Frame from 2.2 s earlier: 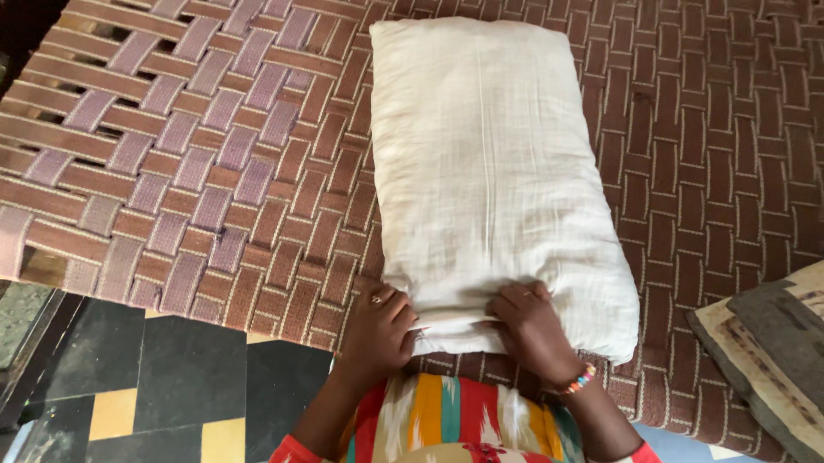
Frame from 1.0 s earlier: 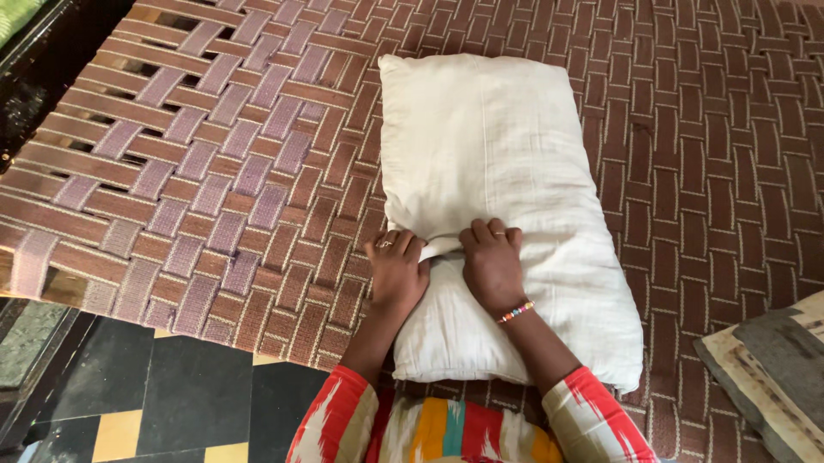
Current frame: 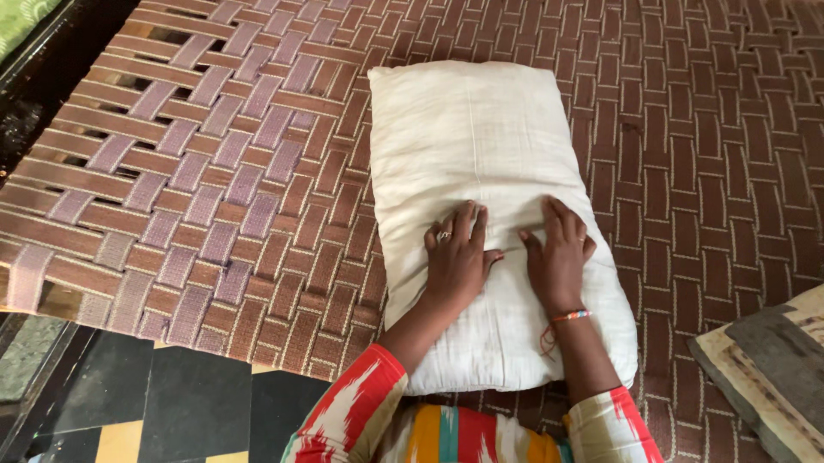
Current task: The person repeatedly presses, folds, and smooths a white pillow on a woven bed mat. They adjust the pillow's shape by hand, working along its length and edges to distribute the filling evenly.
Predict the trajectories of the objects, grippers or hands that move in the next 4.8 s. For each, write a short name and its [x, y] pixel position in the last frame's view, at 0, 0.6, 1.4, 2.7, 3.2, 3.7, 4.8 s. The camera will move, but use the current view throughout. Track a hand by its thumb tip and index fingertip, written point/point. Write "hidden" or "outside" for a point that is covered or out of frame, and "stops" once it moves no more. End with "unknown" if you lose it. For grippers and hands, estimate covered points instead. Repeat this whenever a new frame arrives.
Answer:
white pillow: [489, 221] [487, 226] [473, 229] [475, 238] [468, 234] [469, 231] [490, 232]
left hand: [502, 253]/[482, 207] [520, 239]/[515, 211] [491, 245]/[494, 238] [511, 222]/[514, 190] [496, 205]/[500, 202] [435, 203]/[437, 196] [412, 230]/[398, 230]
right hand: [521, 236]/[537, 203] [530, 243]/[534, 207] [531, 253]/[534, 237] [554, 224]/[566, 207] [538, 209]/[541, 204] [585, 225]/[589, 224] [441, 229]/[444, 226]

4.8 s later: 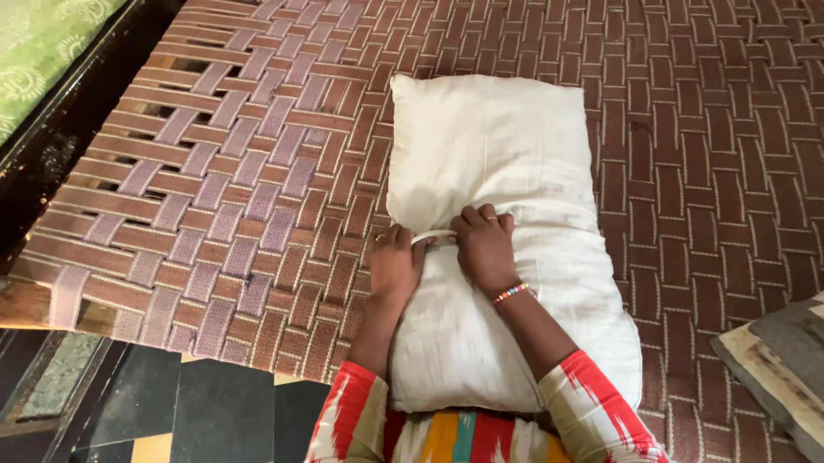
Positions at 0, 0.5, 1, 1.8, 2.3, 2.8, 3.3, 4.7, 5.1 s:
left hand: [425, 240]/[412, 241] [406, 214]/[395, 203] [425, 203]/[427, 193] [417, 191]/[414, 169] [433, 197]/[403, 161] [406, 186]/[399, 182] [431, 192]/[431, 183] [499, 240]/[503, 233] [543, 266]/[542, 240]
right hand: [453, 237]/[455, 234] [468, 223]/[475, 220] [458, 209]/[460, 192] [467, 197]/[472, 181] [443, 194]/[458, 152] [453, 181]/[457, 179] [521, 198]/[517, 193] [615, 254]/[625, 258] [563, 269]/[574, 246]

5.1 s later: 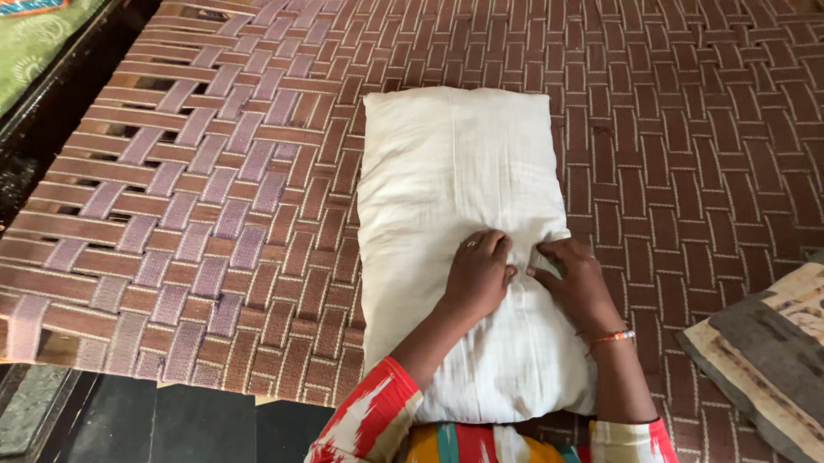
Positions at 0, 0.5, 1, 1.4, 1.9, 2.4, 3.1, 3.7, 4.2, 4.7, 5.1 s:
left hand: [512, 269]/[510, 244] [502, 261]/[501, 252] [531, 295]/[530, 259] [514, 303]/[510, 282] [503, 292]/[499, 287] [537, 334]/[528, 311] [519, 332]/[514, 322] [481, 302]/[467, 302] [548, 380]/[535, 345] [531, 349]/[530, 339] [540, 338]/[531, 327]
right hand: [532, 271]/[541, 249] [538, 264]/[552, 255] [549, 294]/[554, 269] [526, 301]/[527, 277] [543, 297]/[549, 291] [579, 314]/[580, 304] [542, 324]/[544, 312] [587, 324]/[594, 320] [563, 376]/[572, 324] [564, 342]/[569, 327] [597, 335]/[602, 327]

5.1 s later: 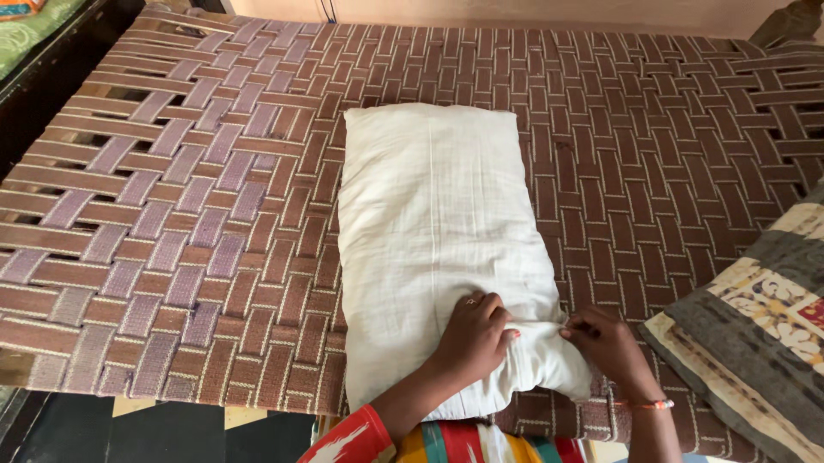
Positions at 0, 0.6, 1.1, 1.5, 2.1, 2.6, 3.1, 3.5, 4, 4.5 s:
left hand: [514, 333]/[505, 324] [495, 326]/[493, 310] [501, 307]/[482, 298] [484, 301]/[483, 284] [479, 300]/[476, 287] [481, 269]/[475, 242] [477, 263]/[476, 256] [474, 257]/[469, 253] [482, 238]/[472, 214] [478, 245]/[475, 239]
right hand: [563, 333]/[567, 326] [513, 324]/[511, 305] [568, 307]/[570, 301] [510, 306]/[509, 279] [546, 298]/[544, 298] [517, 280]/[511, 248] [508, 272]/[513, 260] [544, 277]/[553, 273] [513, 252]/[508, 228] [512, 250]/[504, 242]

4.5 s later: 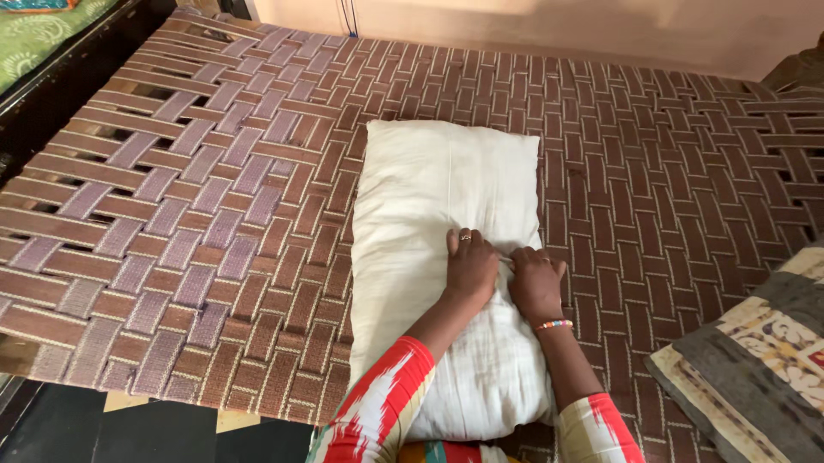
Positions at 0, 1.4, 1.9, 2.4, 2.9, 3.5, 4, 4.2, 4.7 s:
left hand: [488, 261]/[486, 255] [476, 237]/[477, 230] [483, 228]/[476, 213] [475, 223]/[479, 207] [478, 231]/[483, 225] [475, 212]/[467, 185] [471, 213]/[470, 203] [468, 206]/[461, 205] [486, 243]/[485, 225]
right hand: [520, 269]/[514, 261] [520, 247]/[526, 245] [539, 252]/[543, 249] [488, 239]/[506, 200] [512, 238]/[509, 227] [524, 230]/[530, 211] [517, 229]/[509, 229] [530, 231]/[520, 231] [491, 246]/[500, 218]

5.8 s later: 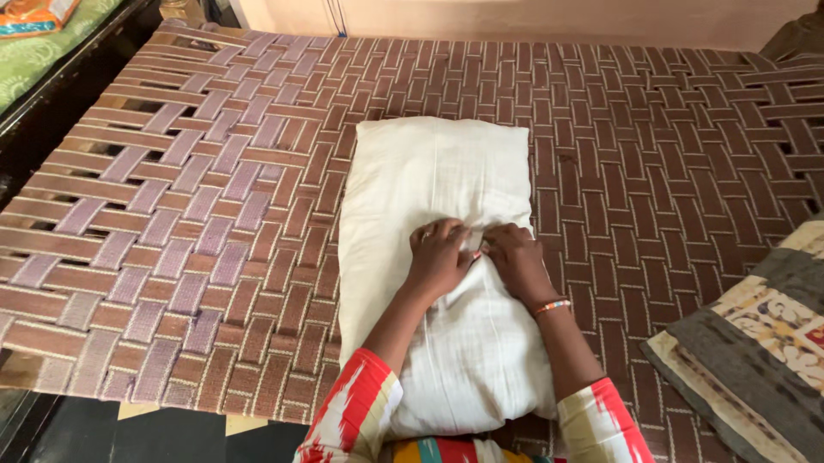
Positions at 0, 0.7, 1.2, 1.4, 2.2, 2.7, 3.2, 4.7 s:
white pillow: [440, 266] [446, 265] [440, 266] [443, 264] [444, 261] [437, 258] [441, 256] [448, 251]
left hand: [475, 254]/[468, 232] [460, 245]/[453, 247] [424, 274]/[402, 246] [421, 275]/[409, 247] [408, 257]/[402, 259] [424, 301]/[421, 290] [442, 301]/[437, 290] [445, 347]/[446, 341]
right hand: [486, 248]/[486, 240] [518, 253]/[529, 255] [518, 276]/[525, 267] [494, 288]/[506, 259] [515, 278]/[522, 273] [517, 310]/[524, 294] [486, 305]/[488, 299] [487, 351]/[486, 330]

